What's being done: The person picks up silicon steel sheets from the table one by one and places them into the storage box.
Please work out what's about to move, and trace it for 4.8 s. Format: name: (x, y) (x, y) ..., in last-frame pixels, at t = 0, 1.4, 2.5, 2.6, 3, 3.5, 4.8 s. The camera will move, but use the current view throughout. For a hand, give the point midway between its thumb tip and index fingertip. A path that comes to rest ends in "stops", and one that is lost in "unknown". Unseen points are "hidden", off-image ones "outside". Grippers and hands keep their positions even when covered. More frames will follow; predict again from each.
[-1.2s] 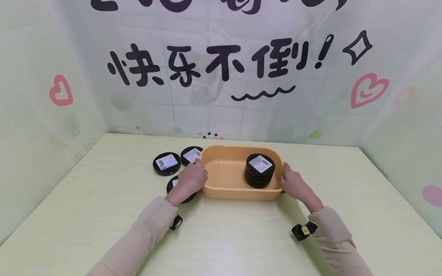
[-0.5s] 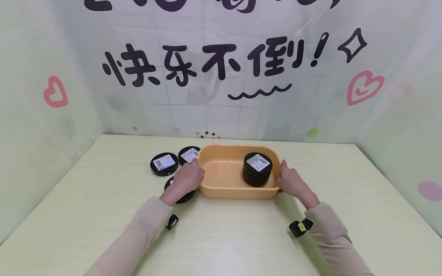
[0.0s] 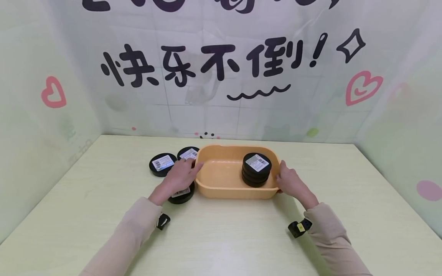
black round steel disc with label: (180, 192) (181, 189) (177, 188) (176, 188) (176, 179) (184, 165) (216, 160)
left hand: (192, 163) (180, 189) (174, 192) (173, 193) (173, 185) (181, 168) (213, 160)

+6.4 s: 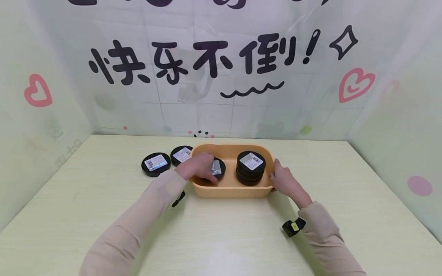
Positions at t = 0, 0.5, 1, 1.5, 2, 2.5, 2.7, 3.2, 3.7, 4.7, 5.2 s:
left hand: (209, 174) (209, 175) (210, 174) (212, 171) (208, 157) (189, 146) (181, 145) (165, 150) (156, 160) (153, 166) (155, 165)

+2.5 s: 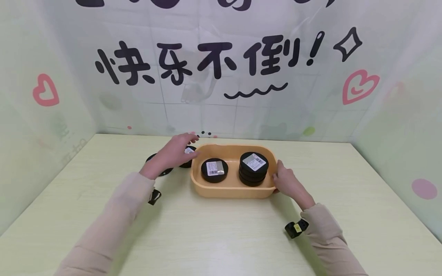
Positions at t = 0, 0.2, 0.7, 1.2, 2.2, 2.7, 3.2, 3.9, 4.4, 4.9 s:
black round steel disc with label: (159, 165) (159, 165) (159, 165) (159, 165) (160, 162) (160, 163) (161, 164) (160, 163) (160, 161) (168, 156)
left hand: (193, 146) (184, 145) (168, 150) (160, 160) (156, 166) (159, 164) (159, 164) (158, 167) (158, 165) (165, 157)

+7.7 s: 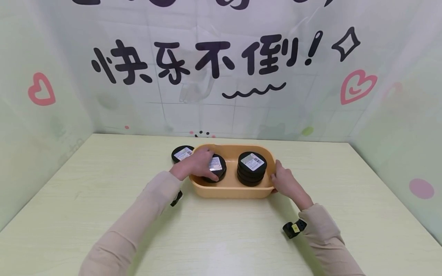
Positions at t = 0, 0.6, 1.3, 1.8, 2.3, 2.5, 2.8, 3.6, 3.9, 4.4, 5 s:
left hand: (210, 166) (211, 168) (212, 166) (212, 166) (212, 164) (212, 163) (209, 158) (185, 148) (180, 148) (178, 153) (179, 156)

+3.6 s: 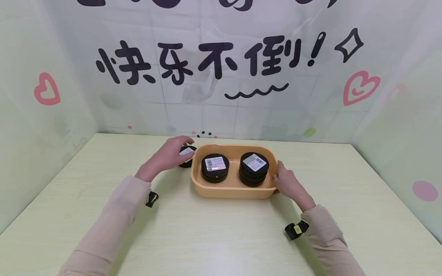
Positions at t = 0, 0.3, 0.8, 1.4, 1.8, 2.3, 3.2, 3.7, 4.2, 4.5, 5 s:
black round steel disc with label: (186, 156) (186, 156) (186, 156) (187, 156) (187, 156) (187, 156) (186, 156) (183, 156) (180, 155) (179, 153) (188, 146)
left hand: (188, 148) (183, 148) (180, 153) (182, 156) (185, 156) (183, 156) (183, 157) (180, 159) (176, 158) (175, 157) (183, 148)

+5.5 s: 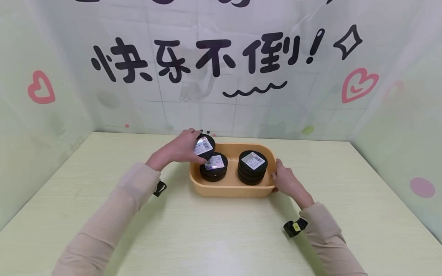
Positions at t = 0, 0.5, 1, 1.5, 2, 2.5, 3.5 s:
black round steel disc with label: (202, 146) (211, 153) (214, 157) stops
left hand: (198, 147) (207, 153) (211, 160) (212, 160) (211, 162) (213, 160) (211, 158)

